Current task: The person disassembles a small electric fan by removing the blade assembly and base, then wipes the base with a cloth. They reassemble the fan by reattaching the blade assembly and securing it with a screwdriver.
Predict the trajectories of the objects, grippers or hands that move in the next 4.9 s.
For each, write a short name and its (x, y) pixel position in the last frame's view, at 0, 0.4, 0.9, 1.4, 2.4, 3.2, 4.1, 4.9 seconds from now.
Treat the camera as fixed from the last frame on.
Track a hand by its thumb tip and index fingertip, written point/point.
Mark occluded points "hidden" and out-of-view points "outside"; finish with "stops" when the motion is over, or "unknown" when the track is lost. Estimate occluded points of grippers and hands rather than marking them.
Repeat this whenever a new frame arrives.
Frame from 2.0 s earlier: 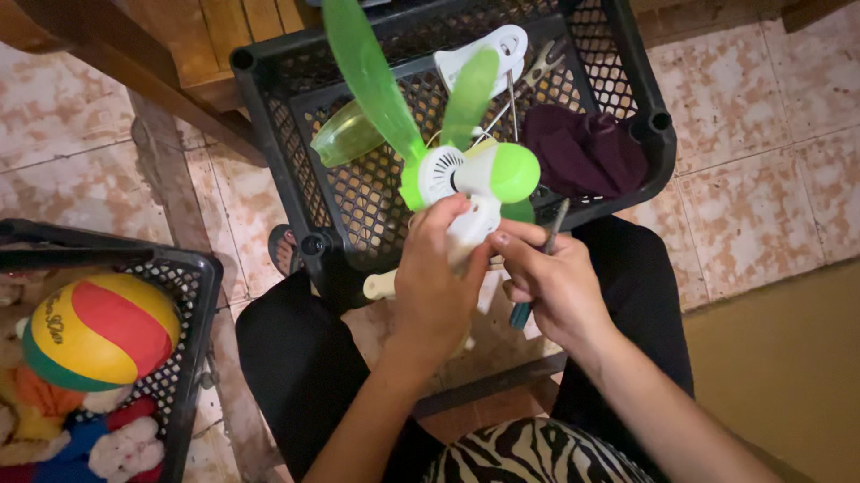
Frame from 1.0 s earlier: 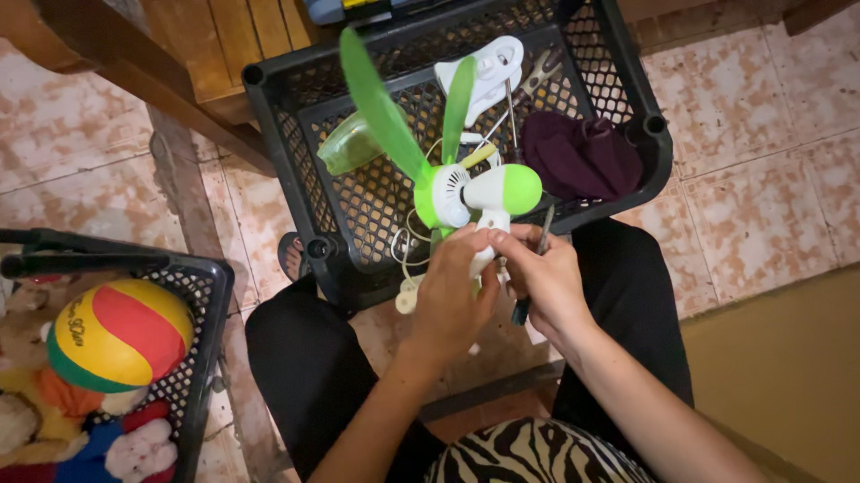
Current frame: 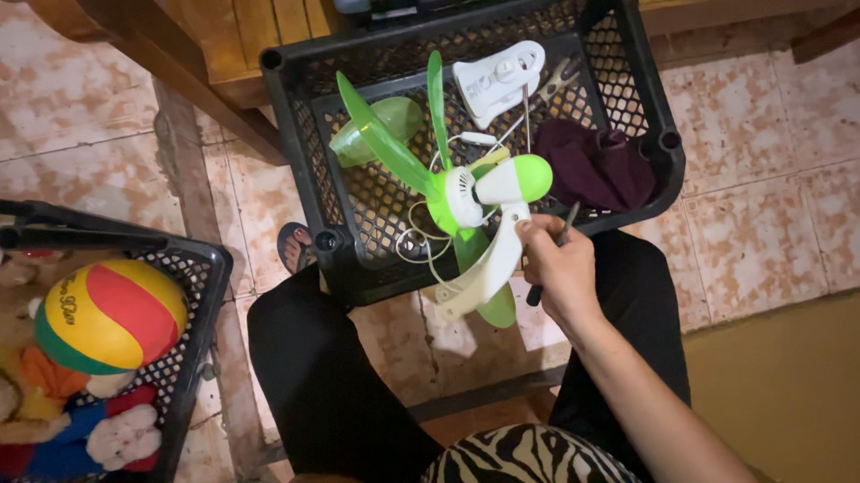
small green and white fan: (473, 196) (473, 194) (478, 193) (487, 178) (483, 179) (468, 195) stops
teal-handled screwdriver: (555, 252) (560, 249) (568, 220) (573, 207) (563, 196) (544, 223) stops
small metal screw: hidden hidden hidden hidden hidden (454, 220) (492, 209) hidden
left hand: (503, 300)/(490, 284) (492, 251)/(478, 243) outside outside (406, 80)/(395, 46) (466, 221)/(458, 210) (484, 213)/(483, 203) (486, 219)/(479, 207)
right hand: (527, 223)/(520, 228) (529, 226)/(524, 226) (533, 210)/(533, 202) (537, 197)/(540, 187) (529, 189)/(528, 187) (508, 207)/(504, 204) (510, 212)/(505, 209) (506, 215)/(504, 209)

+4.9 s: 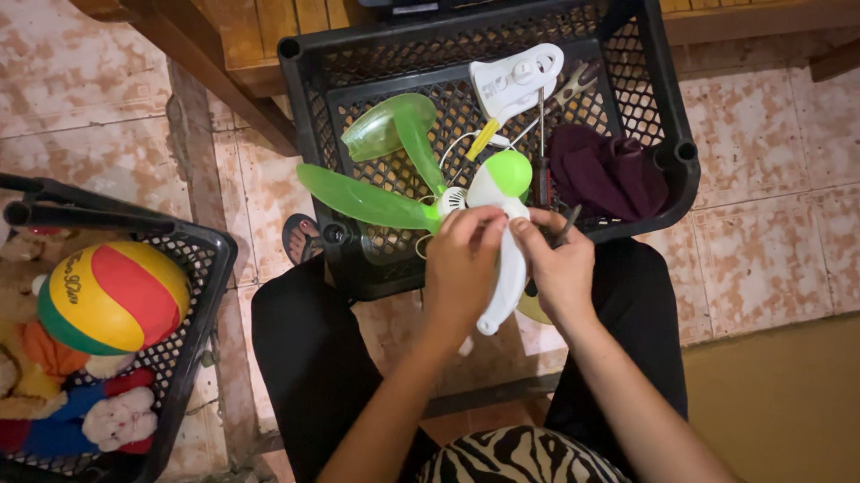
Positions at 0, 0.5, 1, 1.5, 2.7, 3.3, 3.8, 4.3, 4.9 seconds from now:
teal-handled screwdriver: (559, 239) (533, 255) (534, 259) (537, 221) (551, 224) (536, 225) (538, 223) (537, 219) (528, 231)
left hand: (504, 224)/(497, 212) (494, 234)/(478, 204) (506, 244)/(472, 203) (483, 226)/(467, 187) (483, 229)/(473, 190) (477, 228)/(463, 189) (479, 232)/(465, 193) stops
right hand: (521, 222)/(519, 215) (505, 231)/(500, 219) (507, 240)/(499, 215) (534, 244)/(528, 207) (552, 238)/(572, 217) (543, 239)/(565, 226) (553, 240)/(565, 226) (560, 231)/(562, 224) (528, 252)/(539, 229)

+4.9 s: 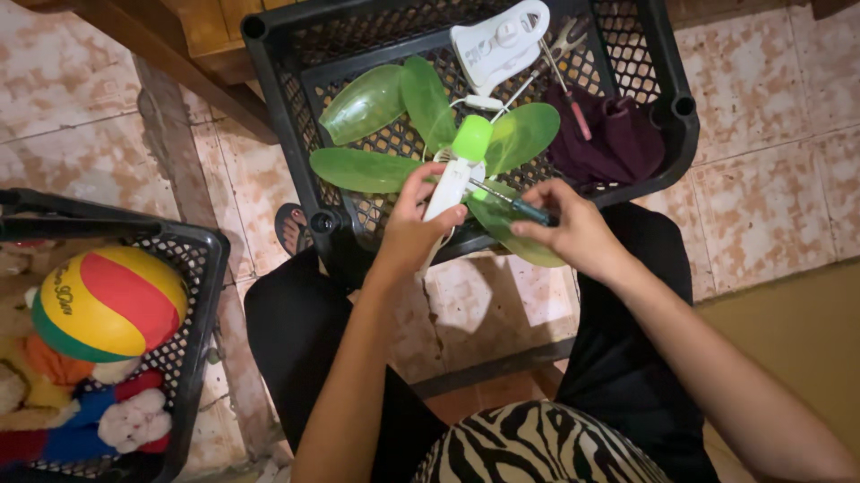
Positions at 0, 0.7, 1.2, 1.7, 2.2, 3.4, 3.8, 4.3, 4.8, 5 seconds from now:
small green and white fan: (465, 164) (467, 167) (461, 159) (463, 156) (465, 158) (456, 154) (463, 161) (463, 165) (459, 153) (508, 172)
teal-handled screwdriver: (515, 204) (517, 202) (511, 203) (531, 209) (526, 219) (517, 201) (512, 196) (507, 201) (654, 165) (602, 111)
left hand: (463, 213)/(444, 168) (458, 215)/(446, 168) (465, 208)/(448, 159) (497, 222)/(473, 185) (505, 238)/(494, 197) (446, 188)/(436, 160) (444, 182)/(445, 153) (442, 188)/(442, 159) (456, 188)/(441, 146) (501, 224)/(492, 171)
right hand: (516, 226)/(526, 202) (534, 200)/(536, 218) (521, 204)/(517, 211) (530, 221)/(528, 204) (528, 227)/(517, 208) (529, 229)/(528, 190) (514, 212)/(524, 189) (508, 207)/(513, 199) (614, 194)/(610, 190) (589, 115)/(549, 102)

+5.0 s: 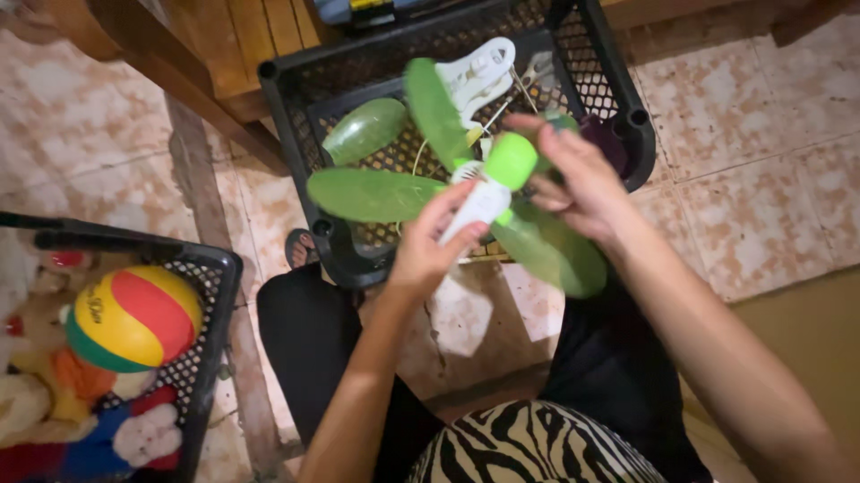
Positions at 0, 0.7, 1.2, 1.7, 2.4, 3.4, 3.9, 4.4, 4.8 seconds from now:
small green and white fan: (486, 185) (500, 172) (493, 163) (489, 167) (477, 141) (431, 179) (401, 275) (418, 276) (418, 217)
teal-handled screwdriver: (562, 129) (553, 156) (610, 142) (592, 137) hidden (510, 307) hidden hidden hidden
left hand: (482, 230)/(473, 185) (509, 246)/(484, 199) (518, 256)/(487, 206) (514, 252)/(485, 197) (420, 183)/(448, 165) (396, 220)/(404, 198) (344, 311)/(375, 308) (382, 312)/(398, 289) (412, 249)/(411, 233)
right hand: (548, 131)/(517, 124) (514, 205)/(523, 150) (544, 219)/(543, 158) (530, 211)/(532, 155) (599, 179)/(580, 165) (537, 315)/(541, 319) (515, 316)/(518, 319) (499, 310)/(503, 308) (499, 288)/(500, 279)

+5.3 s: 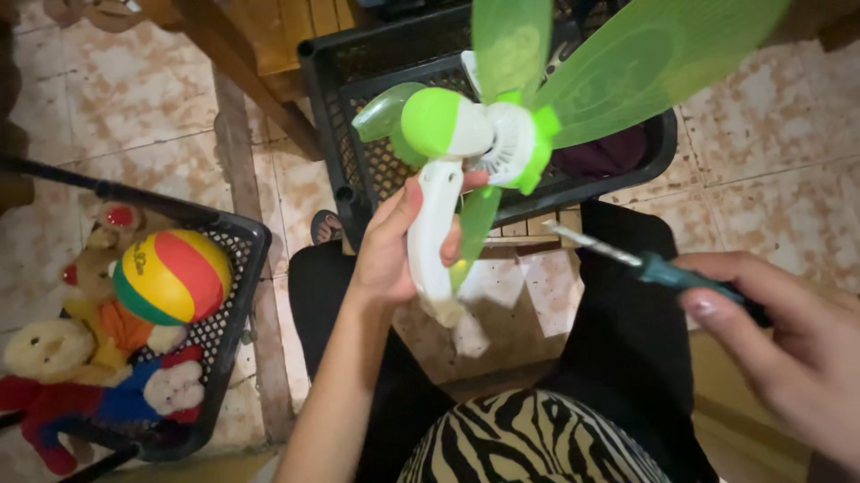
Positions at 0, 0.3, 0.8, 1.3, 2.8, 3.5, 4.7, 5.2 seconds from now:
small green and white fan: (481, 141) (494, 167) (502, 179) (512, 191) (484, 178) (471, 171) (468, 166) (470, 163)
teal-handled screwdriver: (652, 268) (600, 268) (580, 271) (582, 268) (537, 215) (502, 189) (489, 193) (549, 217)
left hand: (403, 181)/(458, 168) (395, 216)/(477, 185) (417, 234)/(482, 200) (437, 232)/(490, 232) (437, 195)/(465, 214) (434, 188)/(461, 202) (432, 183)/(458, 194) (456, 193)/(465, 183)
right hand: (682, 288)/(659, 266) (636, 308)/(635, 262) (613, 317)/(611, 261) (609, 310)/(608, 261) (557, 236)/(549, 203) (542, 210)/(523, 186) (504, 204)/(500, 182) (519, 216)/(523, 201)

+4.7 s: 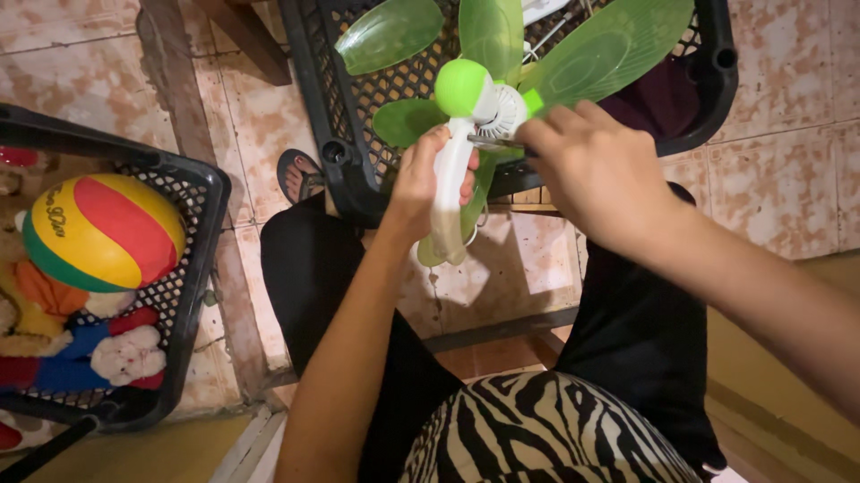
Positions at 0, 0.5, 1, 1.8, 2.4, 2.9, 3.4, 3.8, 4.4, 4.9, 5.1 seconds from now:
small green and white fan: (481, 107) (488, 105) (522, 96) (530, 107) (524, 106) (525, 122) (575, 141) (584, 142) (559, 144) (544, 156) (545, 152)
teal-handled screwdriver: (513, 145) (580, 175) (590, 190) (598, 198) (590, 187) (634, 191) (686, 213) (682, 206) (639, 201) (607, 227) (622, 230)
left hand: (438, 128)/(468, 142) (471, 143)/(478, 129) (544, 182)/(526, 124) (539, 202)/(533, 172) (547, 192)/(546, 174) (529, 162)/(508, 144) (494, 144)/(528, 146) (505, 143)/(539, 145) (522, 168)/(526, 152) (528, 188)/(503, 154) (531, 197)/(499, 156)
right hand: (533, 160)/(530, 133) (545, 173)/(551, 155) (561, 165)/(548, 180) (553, 180)/(545, 205) (563, 190)/(549, 182) (642, 231)/(656, 182) (721, 259)/(739, 207) (714, 248)/(734, 193) (672, 214)/(662, 199) (628, 228)/(629, 212) (621, 251)/(645, 222)

